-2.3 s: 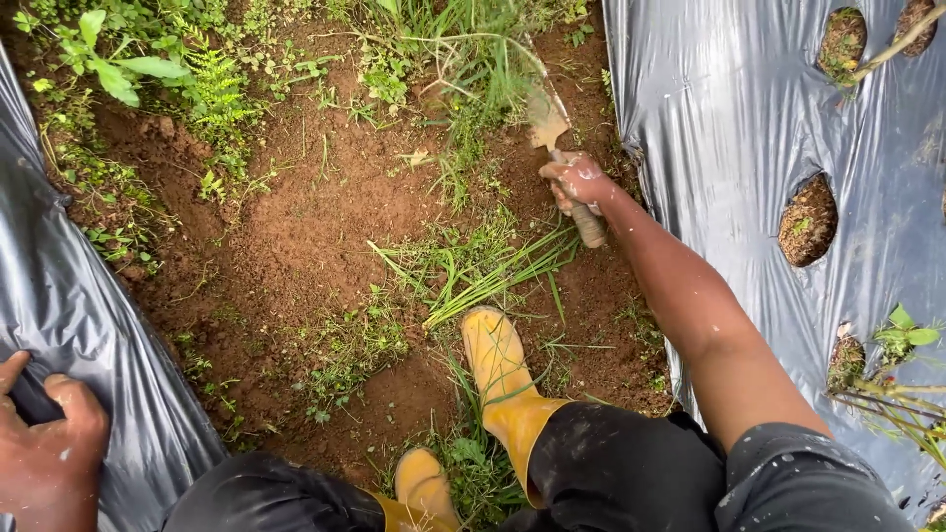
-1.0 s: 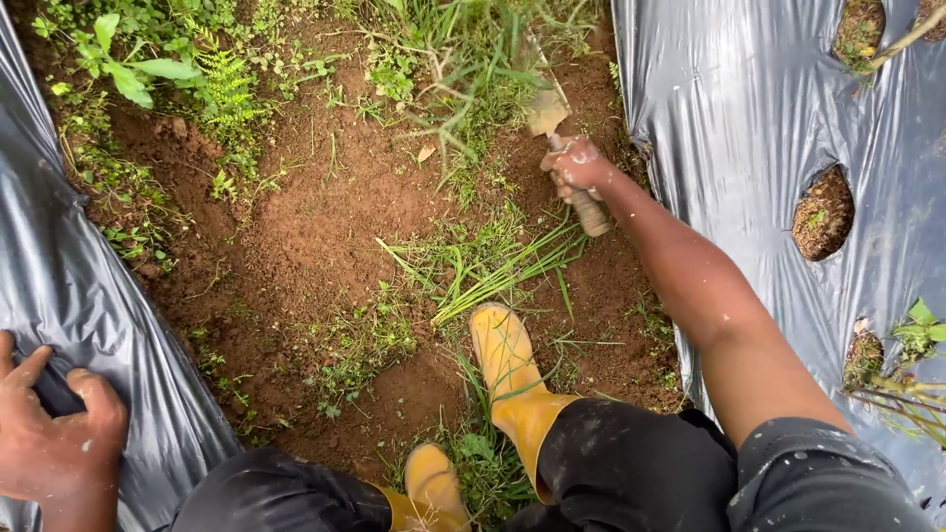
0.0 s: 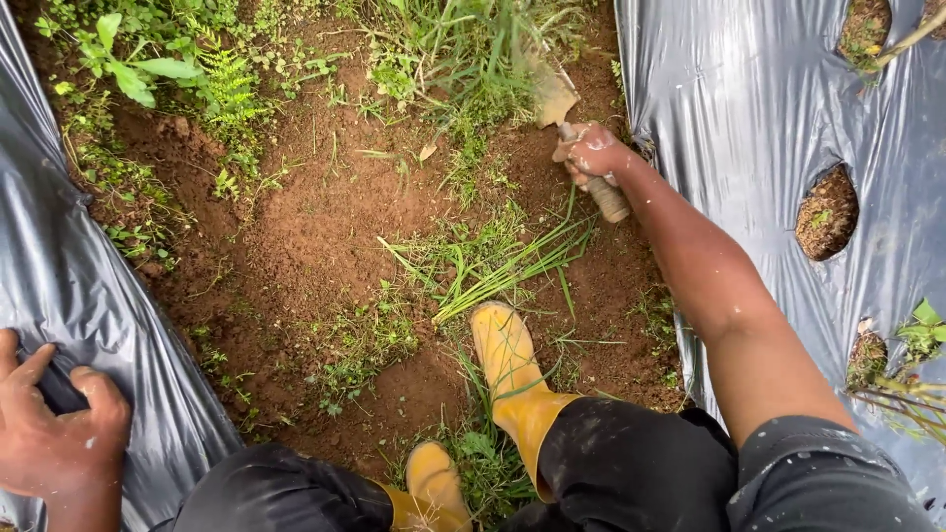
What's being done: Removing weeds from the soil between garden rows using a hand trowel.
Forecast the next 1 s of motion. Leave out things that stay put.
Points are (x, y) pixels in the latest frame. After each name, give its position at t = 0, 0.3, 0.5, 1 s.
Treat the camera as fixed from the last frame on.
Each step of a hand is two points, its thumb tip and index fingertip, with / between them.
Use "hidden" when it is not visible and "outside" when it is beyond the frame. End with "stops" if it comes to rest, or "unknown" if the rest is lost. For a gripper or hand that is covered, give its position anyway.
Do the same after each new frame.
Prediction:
hand trowel with wooden handle: (559, 112) (551, 120) (536, 124) (542, 91)
tangled clump of grassy weeds: (479, 59) (471, 60) (464, 57) (450, 54)
right hand: (548, 156)/(555, 160) (543, 164)/(546, 167) (530, 162)/(533, 170) (524, 148)/(536, 133)

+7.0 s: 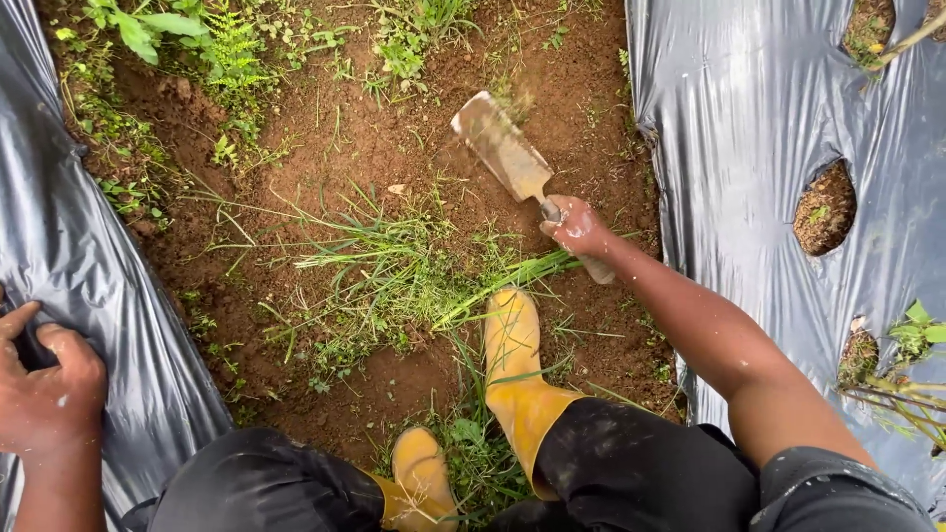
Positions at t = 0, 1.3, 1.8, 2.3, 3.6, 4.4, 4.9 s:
hand trowel with wooden handle: (523, 174) (552, 190) (549, 175) (494, 183) (436, 341) (483, 132) (478, 134)
tangled clump of grassy weeds: (396, 266) (396, 266) (396, 266) (396, 266) (427, 399) (412, 354) (412, 354)
left hand: (33, 326)/(32, 307) (57, 358)/(48, 320) (57, 356)/(50, 322) unknown
right hand: (544, 222)/(555, 195) (582, 240)/(576, 217) (564, 229)/(575, 231) (538, 222)/(529, 193) (471, 317)/(480, 316) (533, 171)/(529, 137) (529, 175)/(528, 150)

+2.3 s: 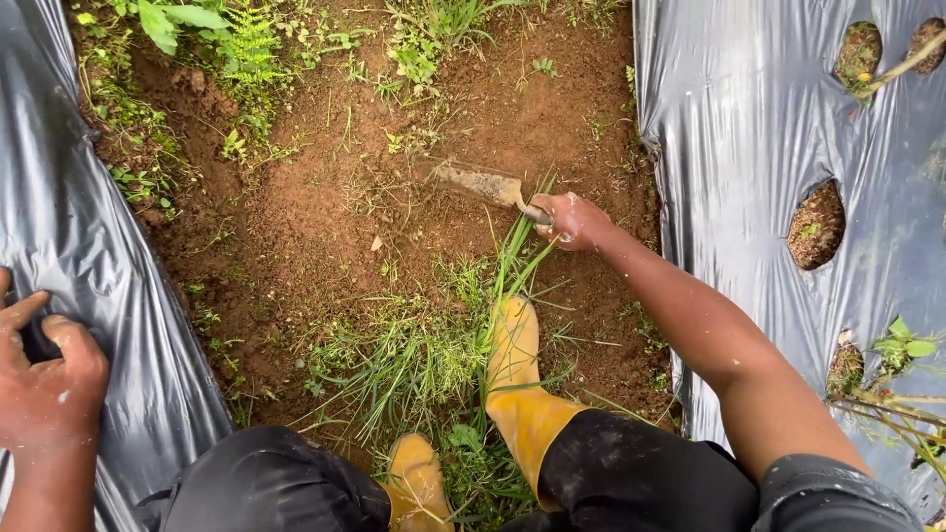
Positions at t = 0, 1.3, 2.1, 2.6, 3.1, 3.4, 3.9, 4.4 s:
hand trowel with wooden handle: (500, 191) (436, 345) (491, 140) stops
tangled clump of grassy weeds: (421, 352) (422, 403) (418, 355) (418, 355) (418, 355) (418, 355) hidden hidden
right hand: (542, 230)/(532, 201) (472, 321)/(481, 321) (539, 180)/(536, 147) (533, 184)/(533, 160) (523, 178)/(532, 175) (523, 176)/(533, 174) (526, 157)/(533, 174) (519, 177)/(528, 167)

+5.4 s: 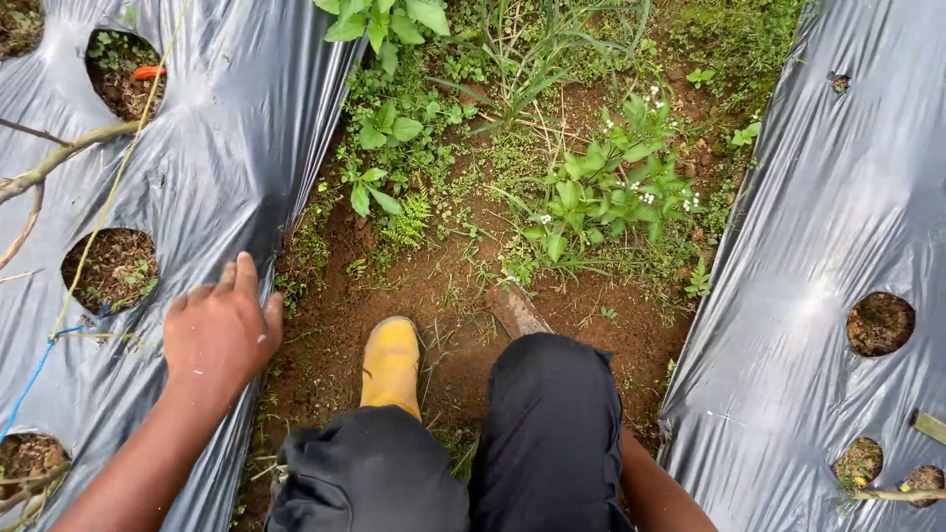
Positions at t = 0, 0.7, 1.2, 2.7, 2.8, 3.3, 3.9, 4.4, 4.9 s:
hand trowel with wooden handle: (523, 316) (478, 223) (373, 230) (355, 187) (353, 207) (364, 206) (374, 217) (403, 211) (385, 197)
left hand: (276, 301)/(246, 257) (258, 181)/(224, 120) (257, 180)/(221, 125) stops
right hand: (577, 355)/(570, 364) (525, 264)/(544, 267) (378, 260)/(361, 275) (365, 207)/(359, 221) (365, 229)/(361, 240) (373, 225)/(373, 236) (389, 235)/(385, 248) (409, 220)/(414, 229) (389, 220)/(394, 227)

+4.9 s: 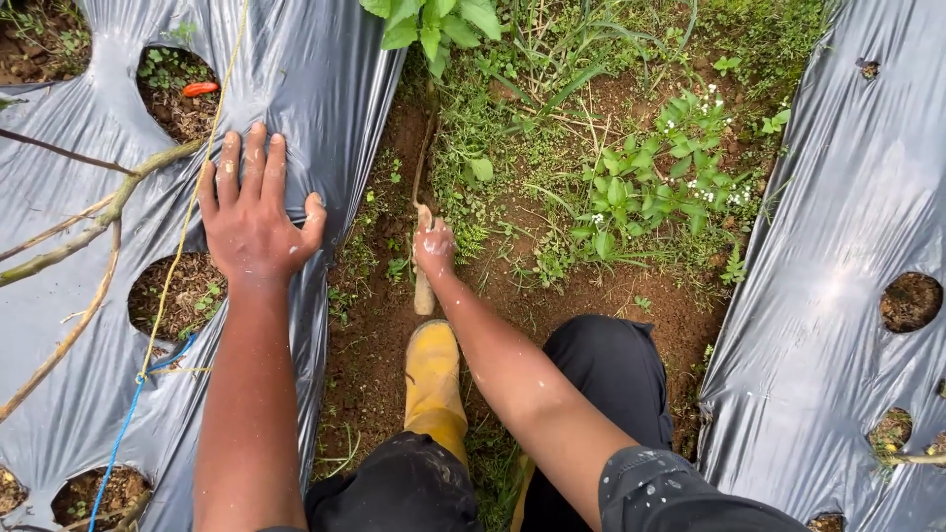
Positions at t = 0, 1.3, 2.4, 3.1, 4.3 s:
hand trowel with wooden handle: (418, 195) (395, 263) (404, 221) (422, 177) (422, 201)
right hand: (425, 218)/(427, 225) (407, 281)/(404, 298) (412, 240)/(404, 256) (430, 203)/(433, 212) (424, 236)/(421, 245)

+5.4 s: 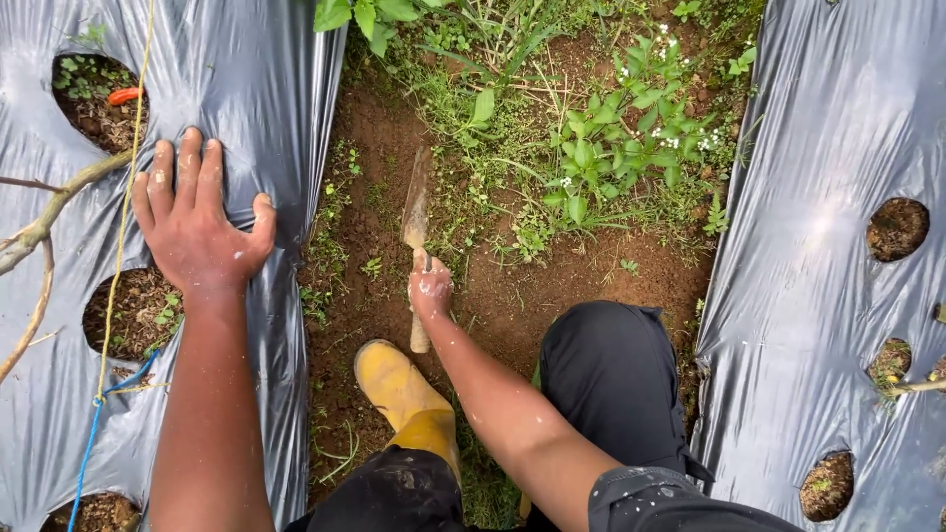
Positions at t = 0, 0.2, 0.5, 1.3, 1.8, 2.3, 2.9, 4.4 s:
hand trowel with wooden handle: (415, 233) (387, 208) (416, 239) (372, 255) (380, 262) stops
right hand: (419, 259)/(427, 263) (398, 239)/(413, 238) (422, 264)/(434, 267) (391, 280)/(401, 278) (402, 291)/(404, 299) (399, 289)/(412, 287) stops

